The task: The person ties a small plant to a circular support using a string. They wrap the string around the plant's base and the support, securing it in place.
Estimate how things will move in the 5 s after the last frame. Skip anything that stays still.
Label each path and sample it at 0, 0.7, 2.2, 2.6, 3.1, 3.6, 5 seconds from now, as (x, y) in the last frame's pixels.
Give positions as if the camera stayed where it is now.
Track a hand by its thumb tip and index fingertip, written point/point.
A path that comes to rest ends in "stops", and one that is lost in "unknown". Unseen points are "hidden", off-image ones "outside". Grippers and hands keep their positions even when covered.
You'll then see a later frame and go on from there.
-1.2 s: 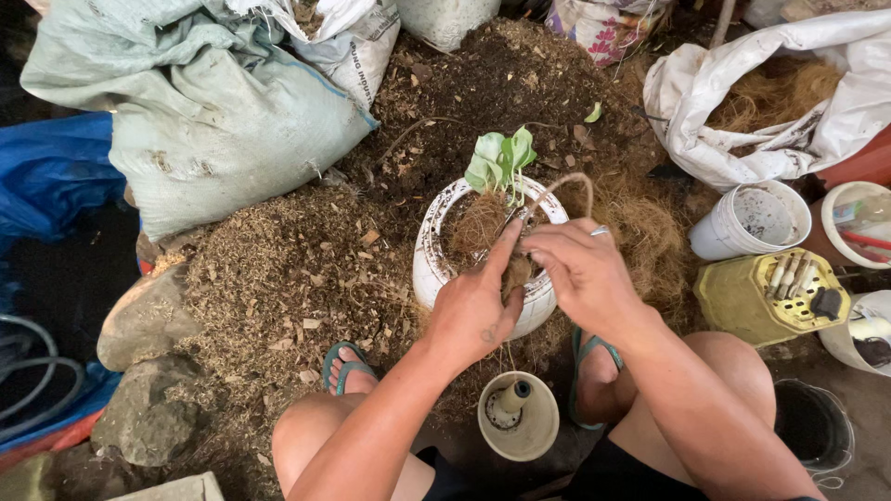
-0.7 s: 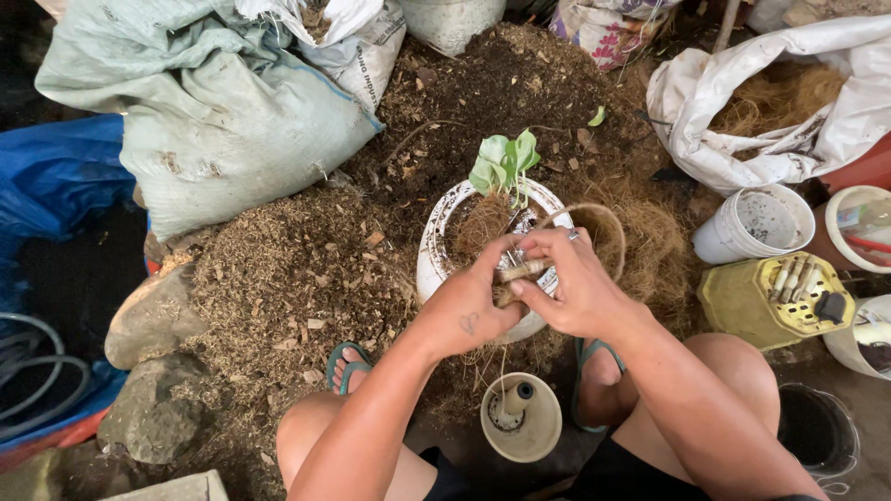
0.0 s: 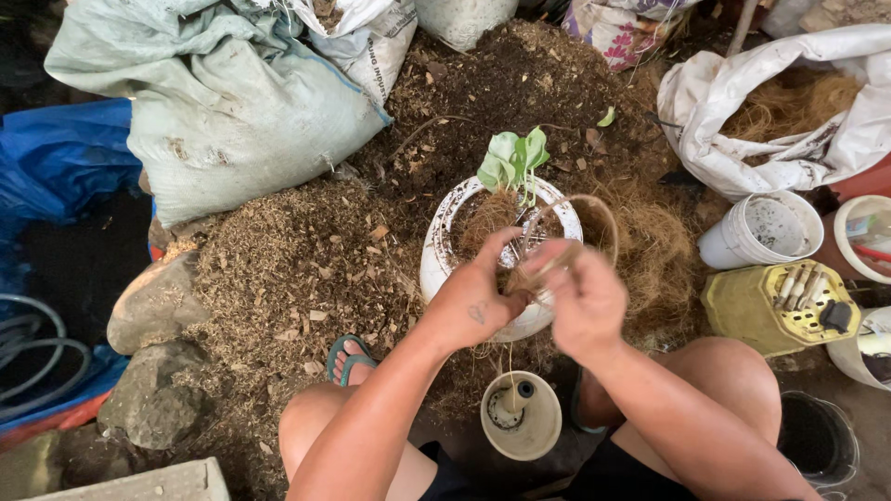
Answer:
circular hoop support with coconut-fiber base: (519, 278) (516, 264) (528, 292) (528, 283) (522, 271) (529, 267) (554, 317)
small stick spool of string: (551, 266) (537, 237) (600, 191) (583, 239) (562, 295) (568, 250) (560, 253)
left hand: (523, 301)/(512, 226) (512, 291)/(505, 219) (539, 310)/(533, 272) (536, 299)/(529, 268) (535, 283)/(522, 251) (530, 286)/(517, 248) (554, 342)/(554, 311)
right hand: (542, 273)/(536, 259) (550, 248)/(549, 233) (599, 205)/(574, 190) (600, 291)/(578, 269) (566, 307)/(571, 297) (551, 267)/(552, 257) (573, 271)/(565, 257)

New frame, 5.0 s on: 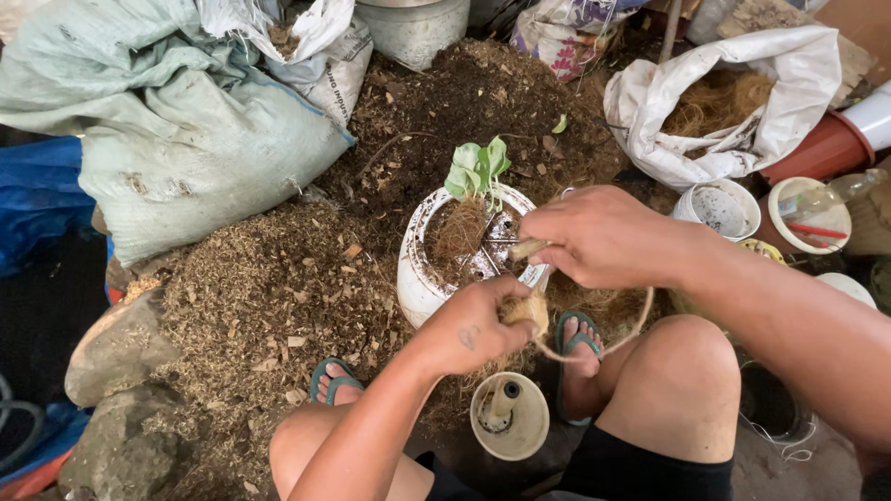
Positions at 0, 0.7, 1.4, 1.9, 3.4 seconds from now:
circular hoop support with coconut-fiber base: (528, 312) (538, 359) (494, 317) (404, 252) (446, 218)
small stick spool of string: (528, 249) (549, 250) (599, 233) (842, 264) hidden
left hand: (530, 334)/(527, 306) (548, 387)/(549, 357) (508, 330)/(508, 311) (399, 252)/(398, 248) (448, 230)/(438, 207)
right hand: (541, 265)/(533, 252) (542, 294)/(545, 277) (586, 234)/(585, 230) (848, 260)/(847, 256) (458, 238)/(446, 211)

